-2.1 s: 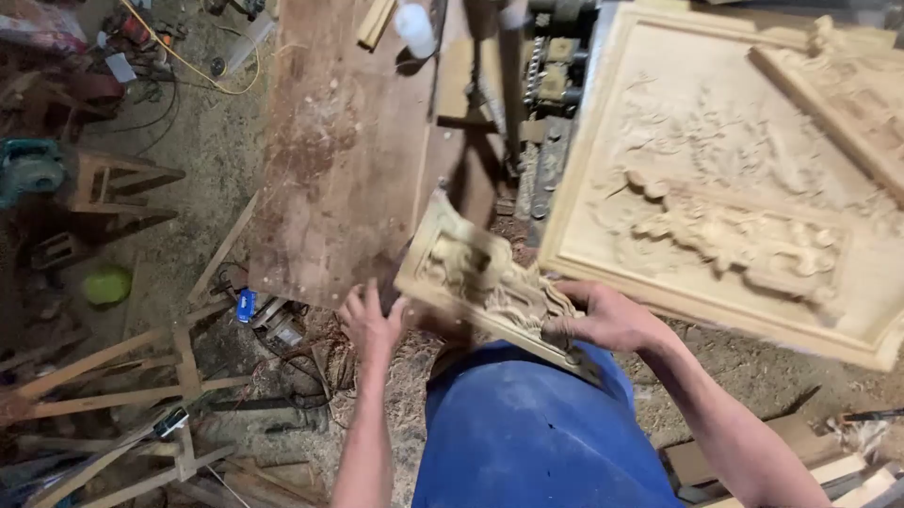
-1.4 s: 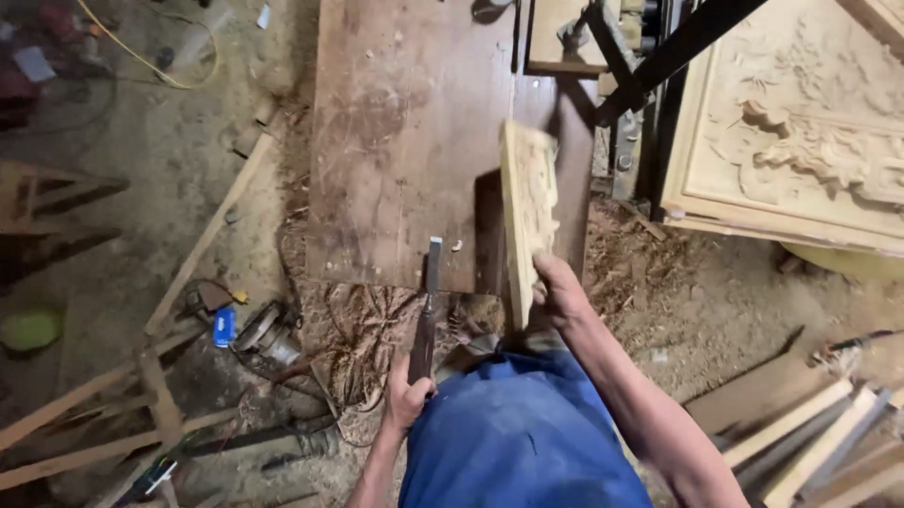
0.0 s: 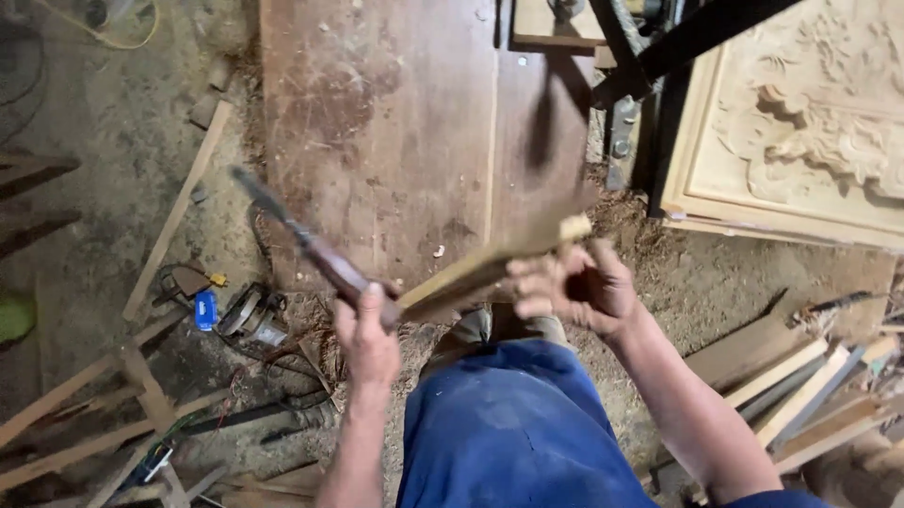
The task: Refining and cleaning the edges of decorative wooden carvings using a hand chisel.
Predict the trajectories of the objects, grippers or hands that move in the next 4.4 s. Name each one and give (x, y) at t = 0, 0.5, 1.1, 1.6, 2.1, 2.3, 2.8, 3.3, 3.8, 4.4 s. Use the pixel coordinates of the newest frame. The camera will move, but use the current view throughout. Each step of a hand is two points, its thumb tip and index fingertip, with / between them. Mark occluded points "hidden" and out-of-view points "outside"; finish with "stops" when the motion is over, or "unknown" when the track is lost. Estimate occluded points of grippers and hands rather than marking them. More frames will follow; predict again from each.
wood-handled chisel: (314, 247) (444, 277) (476, 216) (485, 206) (490, 167) (483, 192) (479, 200) (481, 201) (485, 159) (481, 193)
carved triangular wooden bracket: (487, 268) (527, 170) (537, 172) (533, 153) (528, 154) (525, 149) (527, 161) stops
left hand: (373, 281)/(376, 277) (457, 336)/(447, 312) (460, 264)/(476, 250) (464, 249)/(473, 226) (468, 207)/(476, 184) (461, 232)/(466, 206) (461, 239)/(464, 212) (461, 240)/(464, 212) (467, 196)/(472, 171) (466, 227)/(470, 200)
right hand: (601, 238)/(563, 263) (539, 125)/(576, 82) (547, 113)/(547, 77) (544, 114)/(541, 73) (543, 118)/(540, 75) (539, 114)/(540, 77) (547, 123)/(542, 84) (544, 117)/(542, 78) (545, 124)/(549, 83) (547, 127)/(547, 87)

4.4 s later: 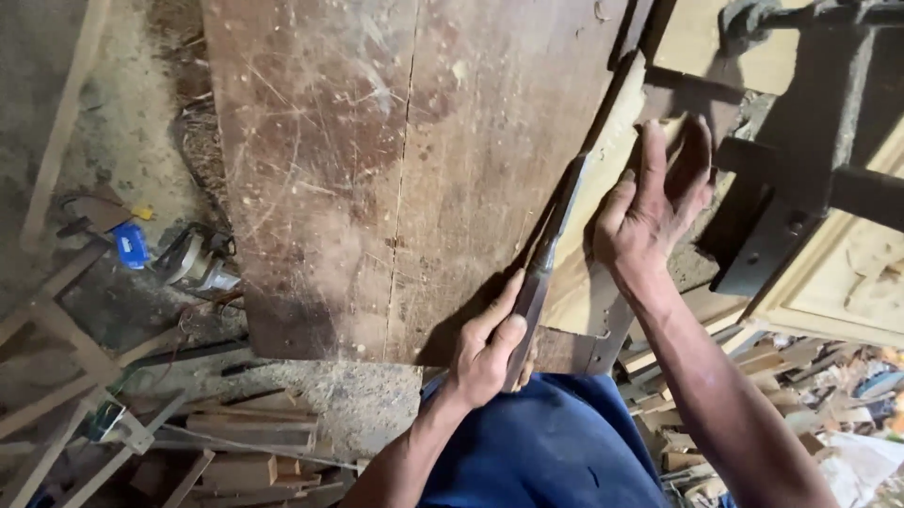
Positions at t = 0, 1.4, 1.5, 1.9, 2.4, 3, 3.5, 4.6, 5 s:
wood-handled chisel: (540, 271) (539, 237) (538, 236) (537, 239) (525, 280) (534, 281) (539, 271) (504, 345) (516, 338)
left hand: (518, 320)/(523, 275) (522, 299)/(523, 270) (517, 300)/(519, 271) (515, 301)/(522, 270) (502, 335)/(500, 286) (503, 334)/(507, 283) (513, 321)/(518, 271) (479, 390)/(485, 343) (492, 384)/(499, 336)
right hand: (633, 178)/(651, 126) (587, 181)/(650, 116) (587, 179)/(650, 116) (587, 179)/(649, 118) (605, 170)/(655, 116) (606, 170)/(653, 115) (608, 175)/(655, 120) (617, 166)/(663, 114) (618, 175)/(663, 120)

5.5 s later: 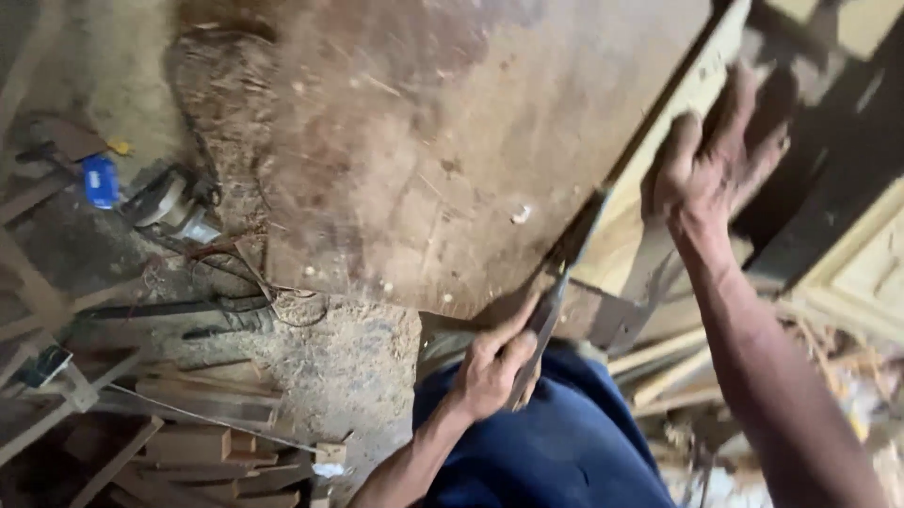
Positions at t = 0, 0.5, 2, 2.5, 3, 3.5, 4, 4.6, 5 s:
wood-handled chisel: (557, 294) (570, 260) (527, 331) (524, 324) (429, 286) (401, 324) (418, 320) (532, 259) (604, 160)
carved triangular wooden bracket: (658, 181) (652, 184) (651, 190) (659, 194) (638, 177) (586, 286) (640, 211) (690, 123) (673, 123)
left hand: (530, 335)/(539, 287) (545, 301)/(551, 256) (506, 363)/(518, 320) (498, 353)/(510, 310) (428, 335)/(412, 294) (409, 378)/(382, 339) (419, 377)/(395, 334) (517, 325)/(511, 272) (583, 229)/(591, 185)
right hand: (694, 117)/(742, 61) (681, 114)/(737, 59) (693, 113)/(743, 62) (702, 111)/(763, 61) (632, 114)/(699, 46) (559, 307)/(612, 216) (610, 255)/(667, 220) (685, 126)/(765, 108) (670, 126)/(737, 98)

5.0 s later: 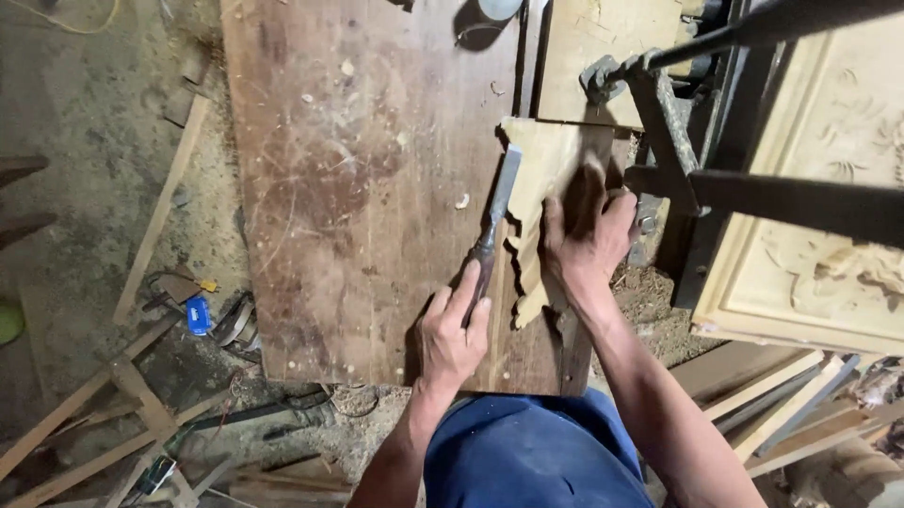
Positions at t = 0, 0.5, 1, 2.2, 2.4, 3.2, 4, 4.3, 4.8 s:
wood-handled chisel: (484, 246) (488, 225) (481, 231) (456, 185) (450, 269) (418, 373) (465, 273) stops
carved triangular wooden bracket: (554, 200) (555, 203) (553, 202) (554, 201) (559, 201) (570, 234) (573, 187) (567, 184) (564, 181)
left hand: (484, 301)/(478, 266) (483, 287)/(478, 253) (480, 286)/(469, 249) (458, 241)/(437, 205) (454, 312)/(435, 277) (430, 428)/(410, 382) (441, 308)/(454, 284) (432, 311)/(449, 290) (429, 310)/(448, 284)
right hand: (553, 202)/(594, 172) (551, 209)/(591, 171) (546, 204)/(592, 166) (514, 219)/(600, 187) (529, 227)/(605, 171) (570, 245)/(534, 213) (515, 219)/(557, 151) (511, 223)/(555, 151) (519, 232)/(563, 162)

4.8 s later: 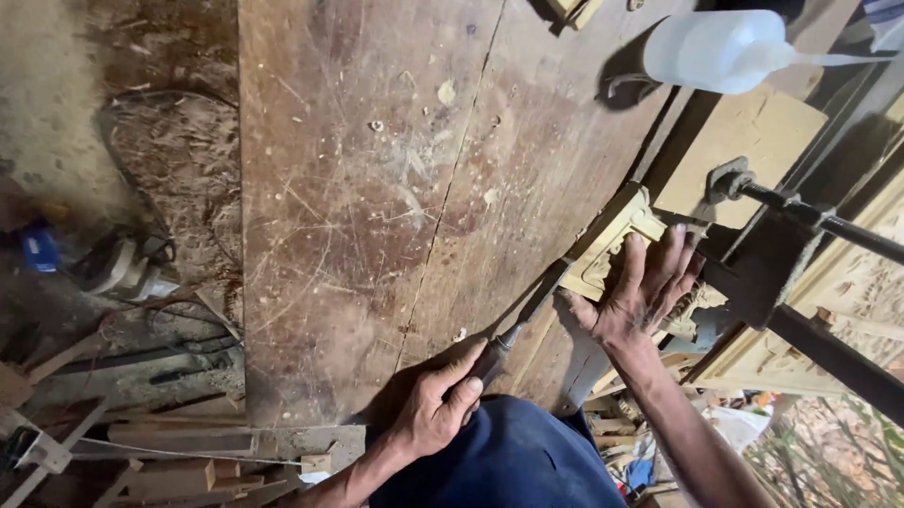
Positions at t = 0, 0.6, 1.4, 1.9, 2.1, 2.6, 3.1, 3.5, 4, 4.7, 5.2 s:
wood-handled chisel: (504, 341) (517, 334) (566, 277) (547, 299) (569, 272) (520, 333) (567, 267) (525, 327) (535, 310) (536, 312) (546, 305)
left hand: (475, 383)/(484, 341) (490, 372)/(502, 330) (549, 312)/(559, 270) (510, 354)/(527, 320) (520, 353)/(535, 317) (497, 365)/(504, 322) (532, 313)/(547, 268) (500, 362)/(513, 317) (511, 344)/(519, 309) (513, 346)/(527, 314) (518, 335)/(528, 301)

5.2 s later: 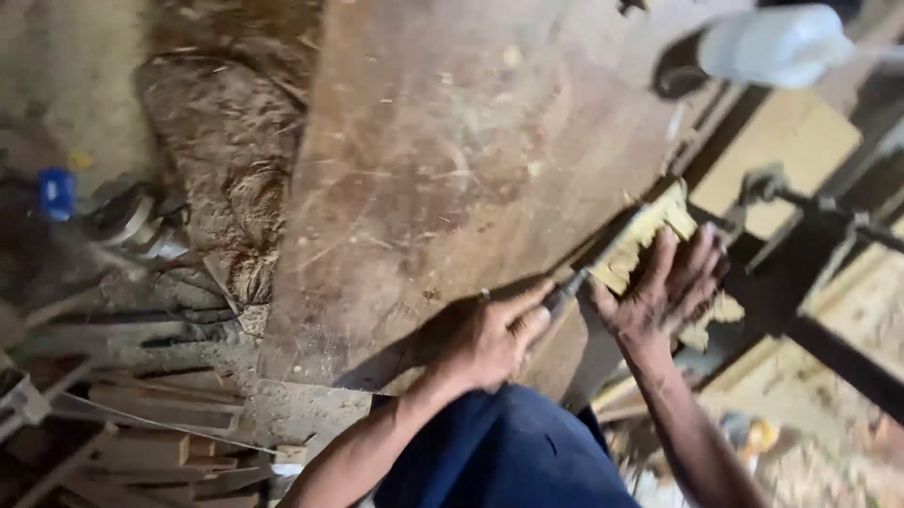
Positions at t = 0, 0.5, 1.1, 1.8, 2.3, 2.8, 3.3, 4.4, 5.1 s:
wood-handled chisel: (568, 288) (560, 292) (593, 268) (420, 339) (406, 357) (395, 341) (391, 350) (582, 282) (579, 279)
carved triangular wooden bracket: (658, 261) (652, 262) (654, 267) (607, 353) (571, 352) (557, 332) (574, 354) (630, 264) (634, 268)
left hand: (538, 312)/(549, 284) (539, 316)/(550, 286) (575, 286)/(586, 252) (420, 375)/(409, 330) (402, 403)/(382, 353) (390, 387)/(379, 347) (388, 389)/(379, 349) (558, 320)/(562, 278) (559, 316)/(560, 274)
right hand: (582, 276)/(668, 229) (574, 289)/(654, 229) (571, 284)/(652, 232) (578, 337)/(580, 323) (504, 353)/(540, 326) (460, 333)/(468, 329) (493, 311)/(506, 319) (654, 215)/(705, 225) (634, 219)/(701, 225)

